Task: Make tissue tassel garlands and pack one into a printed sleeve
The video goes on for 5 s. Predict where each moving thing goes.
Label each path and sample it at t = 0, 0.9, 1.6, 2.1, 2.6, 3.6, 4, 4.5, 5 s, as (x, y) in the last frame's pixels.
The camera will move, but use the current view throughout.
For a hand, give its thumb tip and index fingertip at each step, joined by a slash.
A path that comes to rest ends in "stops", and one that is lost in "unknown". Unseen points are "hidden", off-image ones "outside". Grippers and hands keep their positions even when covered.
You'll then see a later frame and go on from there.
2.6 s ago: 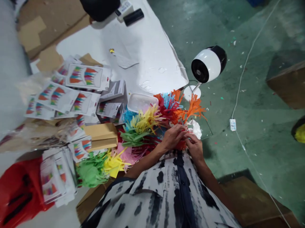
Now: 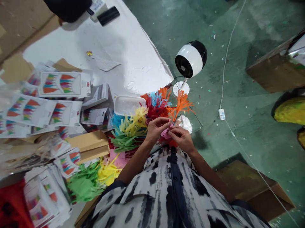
pink tissue tassel: (166, 132) (164, 131) (165, 135) (166, 136) (169, 136) (168, 138) (170, 139) (170, 140) (168, 135)
left hand: (172, 124)/(170, 121) (166, 123)/(165, 125) (170, 126)/(168, 127) (172, 129)/(173, 128) (169, 127)/(170, 128) (169, 129)/(168, 130) (173, 135)/(174, 131) (170, 134)/(174, 129) (172, 138)/(173, 142)
right hand: (168, 133)/(167, 135) (168, 133)/(168, 134) (171, 135)/(170, 138) (172, 134)/(171, 136) (169, 135)/(169, 138) (171, 132)/(171, 132) (174, 130)/(174, 132) (171, 134)/(169, 134) (173, 130)/(173, 130)

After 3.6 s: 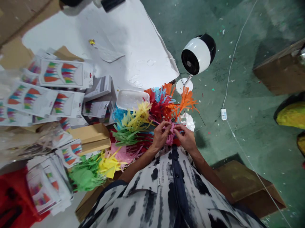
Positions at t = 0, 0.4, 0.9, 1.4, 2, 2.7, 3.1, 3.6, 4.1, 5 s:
tassel garland on white string: (174, 142) (176, 141) (175, 141) (175, 140) (174, 140) (171, 141) (166, 143) (161, 145) (161, 146) (158, 145)
pink tissue tassel: (171, 135) (173, 137) (173, 137) (171, 132) (169, 136) (161, 139) (159, 141) (154, 143) hidden hidden
yellow tissue tassel: (141, 114) (141, 114) (141, 114) (141, 114) (141, 114) (141, 114) (141, 114) (138, 124) (154, 131) (151, 130)
left hand: (172, 126)/(172, 127) (176, 133)/(177, 129) (173, 131)/(178, 126) (175, 135)/(175, 139) (174, 140)/(171, 140) (159, 145)/(158, 143) (152, 129)/(156, 127) (134, 123)/(134, 122) (156, 126)/(155, 124) (152, 128)/(151, 127)
right hand: (174, 129)/(173, 129) (178, 127)/(177, 129) (174, 132)/(172, 131) (176, 127)/(176, 128) (183, 123)/(183, 126) (174, 119)/(177, 119) (169, 127)/(171, 127) (164, 133)/(166, 133) (158, 134)/(159, 134) (155, 132)/(157, 133)

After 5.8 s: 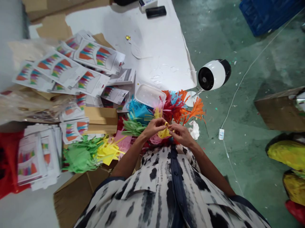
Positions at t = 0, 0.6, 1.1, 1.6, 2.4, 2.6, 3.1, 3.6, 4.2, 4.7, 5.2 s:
green tissue tassel: (134, 127) (134, 127) (134, 127) (134, 127) (134, 127) (134, 127) (134, 127) (146, 127) (165, 135) stops
left hand: (168, 127)/(166, 126) (168, 130)/(167, 128) (171, 129)/(170, 126) (170, 129)/(170, 127) (166, 128)/(166, 128) (163, 126)/(164, 127) (147, 138)/(151, 137) (149, 126)/(148, 124) (170, 123)/(169, 121) (170, 122)/(169, 119) (169, 122)/(166, 122)

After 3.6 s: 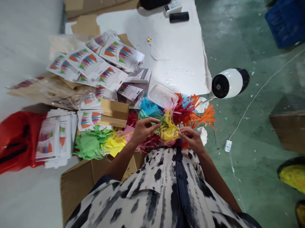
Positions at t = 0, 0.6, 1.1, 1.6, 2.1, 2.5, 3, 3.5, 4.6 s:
green tissue tassel: (156, 125) (174, 136) (174, 135) (173, 135) (169, 140) (169, 139) (169, 140) (168, 142) (167, 144)
left hand: (160, 125)/(159, 122) (181, 125)/(180, 123) (181, 124)/(180, 121) (180, 123)/(177, 124) (175, 128)/(172, 129) (174, 125)/(172, 126) (177, 126)/(174, 127) (178, 130)/(176, 131) (180, 130)/(177, 132)
right hand: (179, 134)/(180, 134) (177, 135)/(178, 136) (177, 133)/(178, 134) (176, 133)/(177, 136) (179, 137)/(180, 140) (177, 135)/(179, 137) (181, 136)/(181, 137) (182, 141)/(182, 143) (179, 137)/(183, 140)

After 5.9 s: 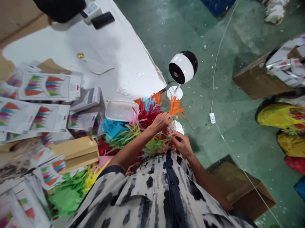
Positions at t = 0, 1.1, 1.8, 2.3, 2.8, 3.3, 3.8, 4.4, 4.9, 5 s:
tassel garland on white string: (160, 141) (161, 140) (157, 141) (157, 141) (158, 142) (159, 140) (160, 140) (152, 138) stops
orange tissue tassel: (175, 108) (169, 128) (158, 129) (157, 130) (158, 131) (158, 125) (157, 128) (152, 132) stops
light blue tissue tassel: (149, 103) (149, 103) (149, 103) (149, 103) (149, 103) (149, 103) (149, 103) (149, 103) (152, 112) (155, 115)
left hand: (170, 121)/(170, 124) (166, 126)/(166, 125) (157, 124)/(158, 126) (159, 125)/(157, 127) (162, 129)/(161, 126) (162, 128)/(163, 128) (162, 134)/(162, 135) (149, 120)/(152, 120) (150, 115)/(150, 113) (151, 115)/(150, 114)
right hand: (170, 136)/(170, 138) (168, 125)/(167, 126) (162, 128)/(162, 131) (159, 131)/(161, 133) (161, 131)/(162, 134) (161, 131)/(162, 130) (165, 127)/(166, 130) (161, 129)/(164, 131) (162, 129)/(163, 131) (162, 128)/(162, 130)

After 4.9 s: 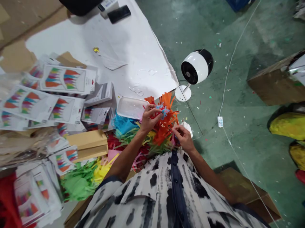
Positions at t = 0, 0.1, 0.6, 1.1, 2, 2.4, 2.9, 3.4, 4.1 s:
tassel garland on white string: (161, 138) (161, 138) (162, 140) (161, 140) (160, 140) (160, 141) (161, 142) (161, 143) (167, 141)
light blue tissue tassel: (163, 111) (167, 115) (173, 128) (168, 130) (166, 132) (166, 135) (167, 138) (166, 136) hidden
left hand: (162, 115)/(162, 113) (163, 116)/(162, 115) (172, 122)/(170, 120) (170, 123)/(169, 123) (165, 122)/(166, 122) (169, 127)/(168, 126) (170, 131)/(171, 126) (170, 124)/(168, 126) (174, 126)/(173, 127)

